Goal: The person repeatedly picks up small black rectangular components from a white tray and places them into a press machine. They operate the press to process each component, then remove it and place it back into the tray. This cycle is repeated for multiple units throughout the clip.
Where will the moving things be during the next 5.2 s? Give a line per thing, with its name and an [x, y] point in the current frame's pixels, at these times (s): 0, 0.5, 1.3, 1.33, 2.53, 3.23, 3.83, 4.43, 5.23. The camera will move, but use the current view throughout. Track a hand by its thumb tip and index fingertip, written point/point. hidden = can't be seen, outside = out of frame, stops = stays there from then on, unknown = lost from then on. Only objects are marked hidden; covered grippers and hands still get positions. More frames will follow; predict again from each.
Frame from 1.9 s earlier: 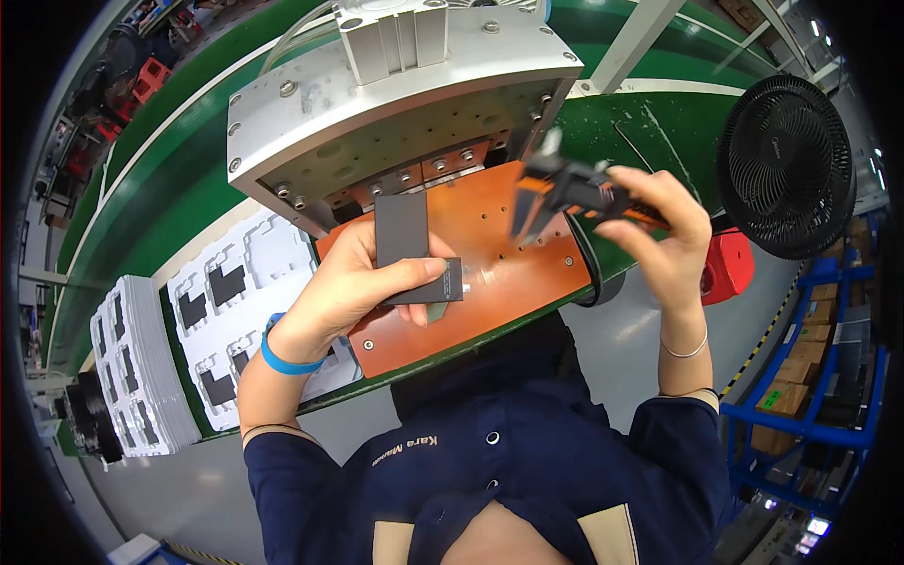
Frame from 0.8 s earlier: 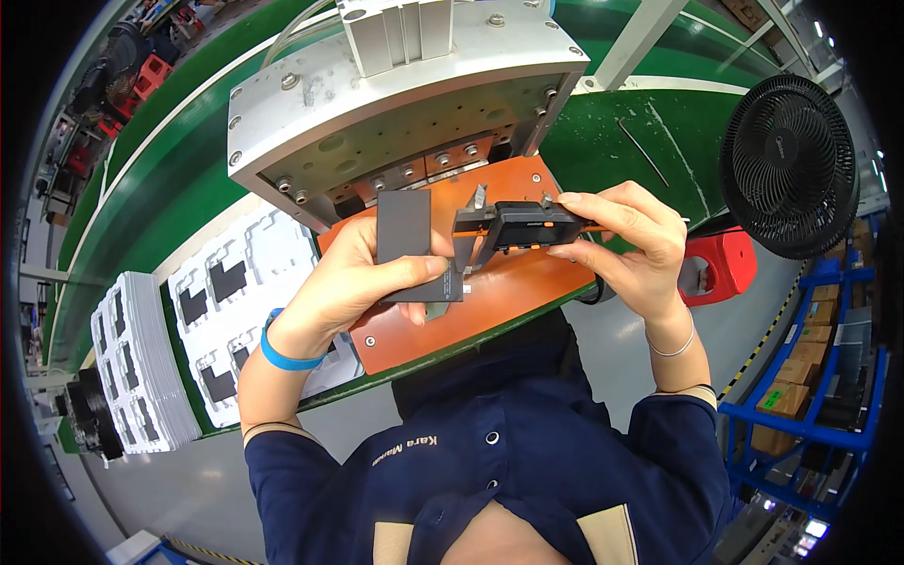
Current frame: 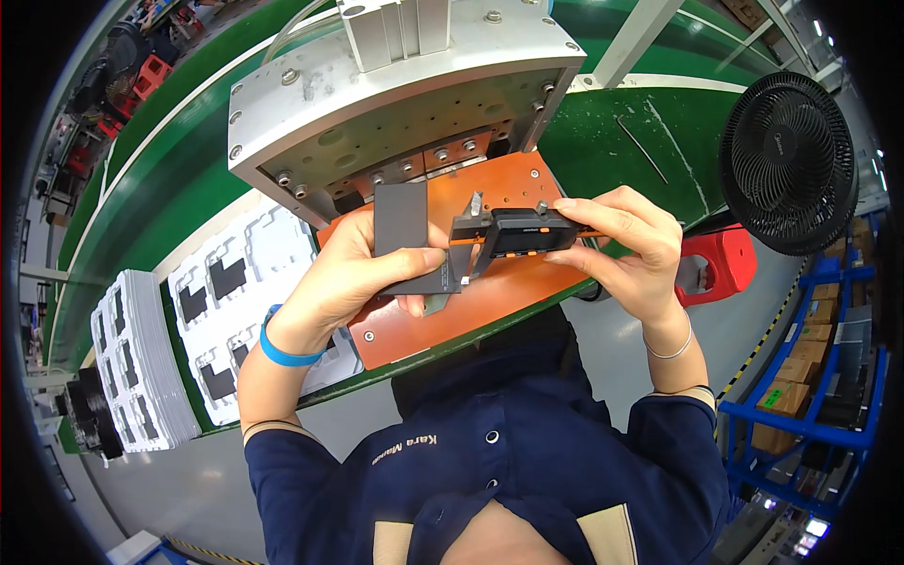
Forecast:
black and orange digital caliper: [537, 233] [536, 238] [619, 156] [618, 152] [616, 171] stops
black L-shaped component: [407, 244] [407, 244] [266, 240] [270, 238] [274, 251] stops
left hand: [436, 254]/[441, 246] [437, 255]/[442, 246] [259, 250]/[258, 230] [262, 252]/[261, 229] [204, 229]/[200, 241] [198, 225]/[198, 238] [199, 226]/[199, 236] [221, 230]/[219, 249] [230, 226]/[222, 244]
right hand: [552, 255]/[556, 201] [552, 259]/[556, 206] [617, 169]/[628, 154] [614, 168]/[626, 154] [348, 478]/[322, 466] [247, 467]/[242, 434] [240, 450]/[244, 421] [258, 497]/[250, 469] [269, 514]/[256, 485]

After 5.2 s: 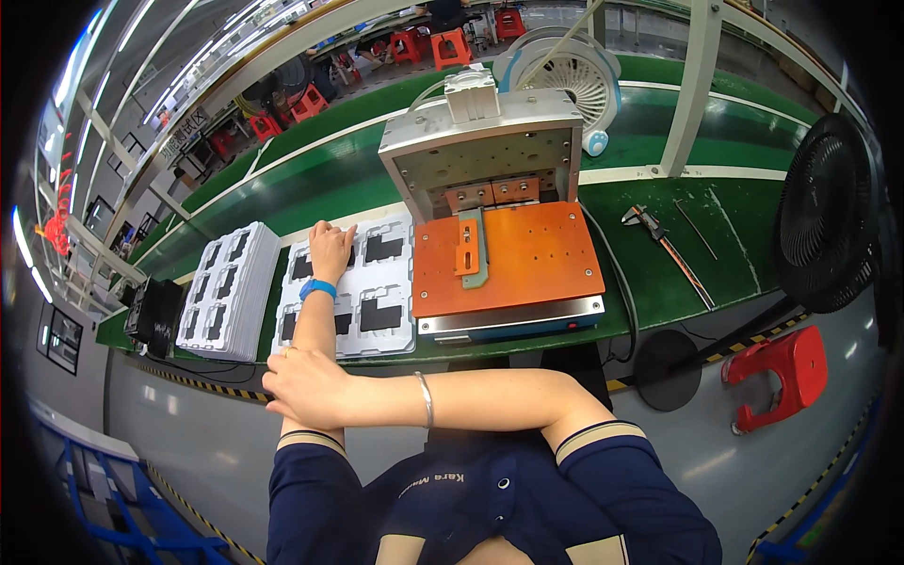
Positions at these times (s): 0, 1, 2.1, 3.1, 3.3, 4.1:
black L-shaped component: [346, 254] [537, 258] [511, 260] [514, 265] stops
left hand: [355, 228]/[344, 240] [555, 234]/[540, 233] unknown
right hand: [271, 410]/[278, 386] [549, 292]/[559, 243] [524, 250]/[508, 235] [520, 253]/[512, 236] [527, 252]/[515, 230] [524, 253]/[504, 233]

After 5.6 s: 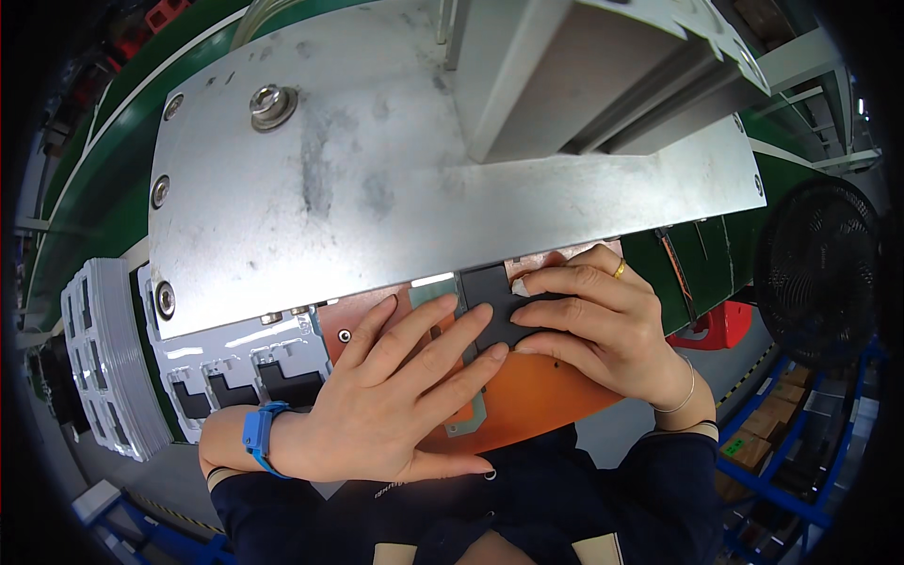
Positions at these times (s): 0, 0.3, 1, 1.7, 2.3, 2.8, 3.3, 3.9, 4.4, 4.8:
black and orange digital caliper: [668, 254] [668, 254] [668, 254] [668, 254] [668, 254] [682, 219] [560, 478] [552, 492] [553, 487] [539, 494]
black L-shaped component: [499, 309] [499, 307] [501, 305] [572, 350] [372, 485] [312, 412] [388, 445] stops
left hand: [489, 465]/[491, 352] [487, 470]/[494, 354] [490, 446]/[496, 342] [439, 376]/[460, 336] [376, 511]/[391, 469] [340, 426]/[335, 393] [417, 462]/[412, 425] [421, 469]/[418, 424] [418, 466]/[414, 418] [414, 465]/[411, 427]
right hand: [531, 347]/[531, 313] [530, 344]/[534, 311] [530, 335]/[543, 309] [579, 355]/[606, 354] [666, 242]/[682, 211] [681, 236]/[693, 213] [578, 413]/[603, 402] [560, 427]/[581, 419] [559, 425]/[585, 412] [549, 438]/[569, 421]

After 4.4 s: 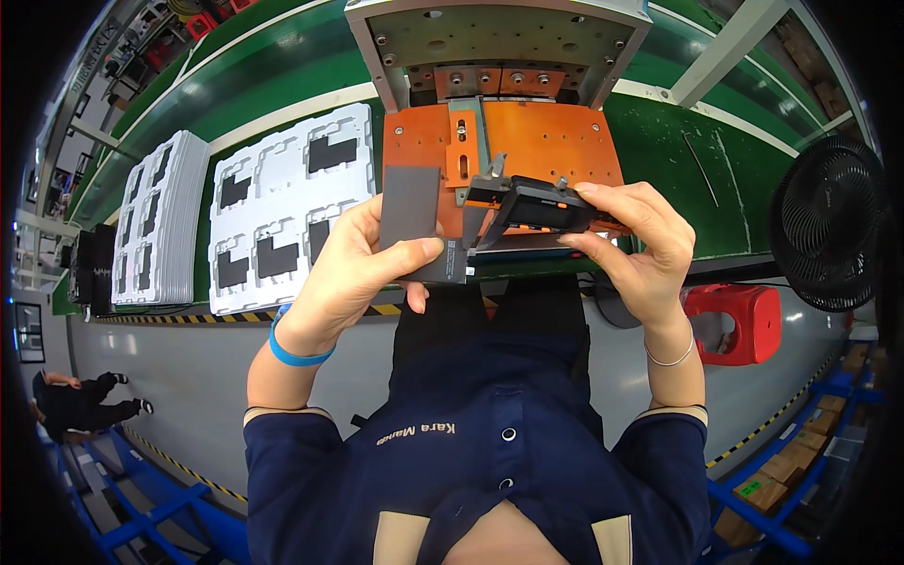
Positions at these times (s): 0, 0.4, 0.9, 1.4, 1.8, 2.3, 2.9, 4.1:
black and orange digital caliper: [551, 209] [540, 224] [543, 218] [688, 169] [669, 172] [657, 152] stops
black L-shaped component: [415, 227] [411, 225] [411, 218] [558, 163] [529, 190] [523, 191] [532, 209] [528, 213]
left hand: [435, 243]/[442, 214] [433, 240]/[437, 218] [429, 231]/[435, 208] [514, 175]/[536, 139] [512, 234]/[523, 184] [511, 278]/[533, 204] [523, 299]/[544, 232] [526, 296]/[543, 235]
right hand: [565, 237]/[578, 182] [558, 252]/[568, 198] [567, 242]/[577, 192] [681, 189]/[695, 175] [664, 182]/[677, 169] [551, 181]/[543, 157] [543, 192]/[540, 167] [555, 192]/[529, 158]

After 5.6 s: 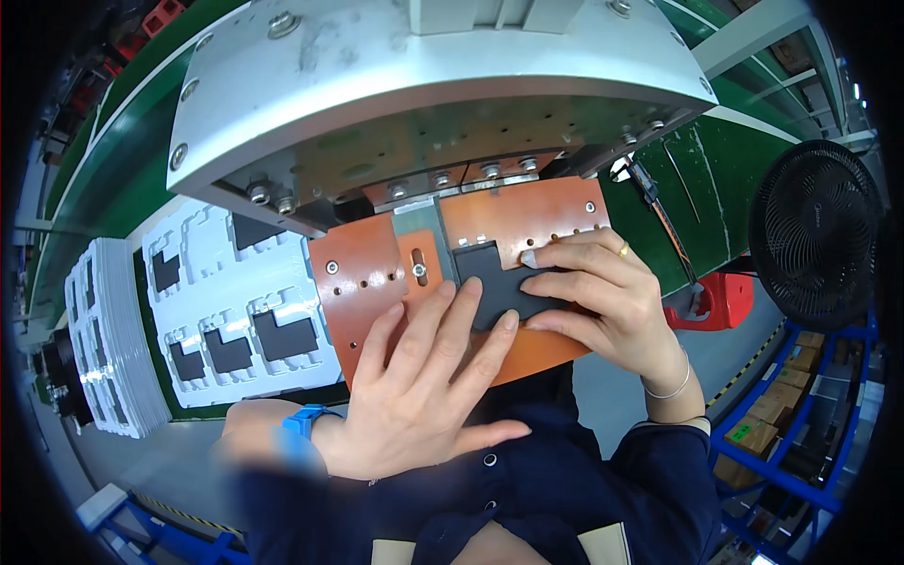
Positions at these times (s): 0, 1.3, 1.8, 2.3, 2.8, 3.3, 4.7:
black and orange digital caliper: [657, 206] [657, 206] [657, 206] [657, 206] [657, 206] hidden [692, 209]
black L-shaped component: [500, 290] [491, 252] [490, 245] [490, 240] [489, 239] [520, 247] [417, 305]
left hand: [519, 424]/[503, 320] [508, 406]/[489, 294] [507, 394]/[486, 288] [493, 370]/[485, 278] [487, 364]/[486, 276] [477, 351]/[485, 269] [459, 312]/[458, 286]
right hand: [537, 326]/[538, 285] [525, 291]/[546, 264] [524, 284]/[549, 259] [527, 278]/[551, 252] [528, 275]/[552, 247] [544, 273]/[562, 240] [683, 256]/[702, 208]

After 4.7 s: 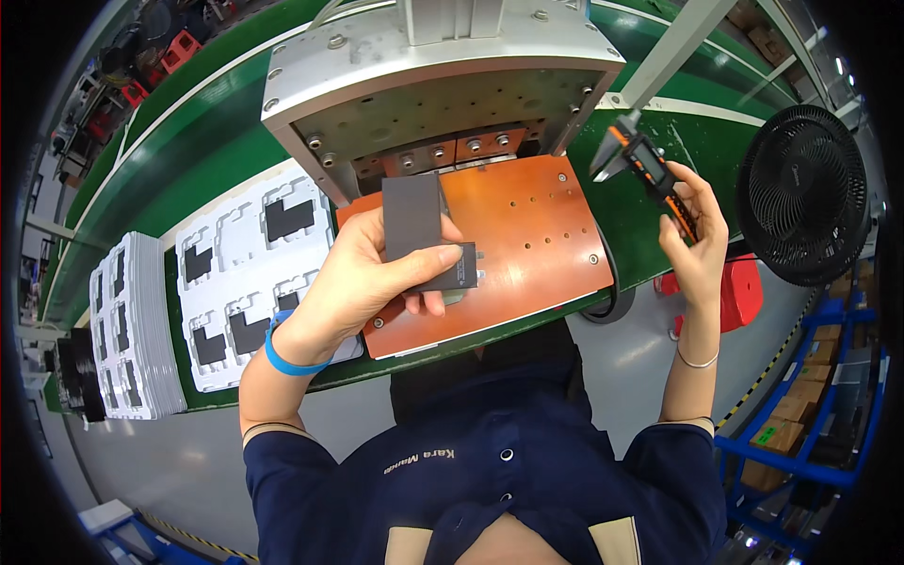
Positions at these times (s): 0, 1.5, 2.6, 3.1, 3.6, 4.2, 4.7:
black and orange digital caliper: [654, 171] [557, 232] [669, 163] [620, 175] [617, 175] [624, 189] [624, 189]
black L-shaped component: [420, 239] [419, 239] [265, 247] [240, 237] stops
black L-shaped component: [249, 333] [249, 333] [249, 333] [249, 333] [262, 332] [294, 318] [536, 263]
left hand: [454, 250]/[455, 240] [448, 251]/[455, 244] [291, 256]/[300, 235] [241, 261]/[240, 227] [262, 288]/[253, 297] [321, 244]/[322, 252] [517, 224]/[512, 219]
right hand: [659, 220]/[667, 174] [571, 254]/[583, 202] [664, 201]/[676, 161] [614, 182]/[622, 163] [612, 182]/[620, 158] [637, 178]/[647, 160] [543, 281]/[559, 234]

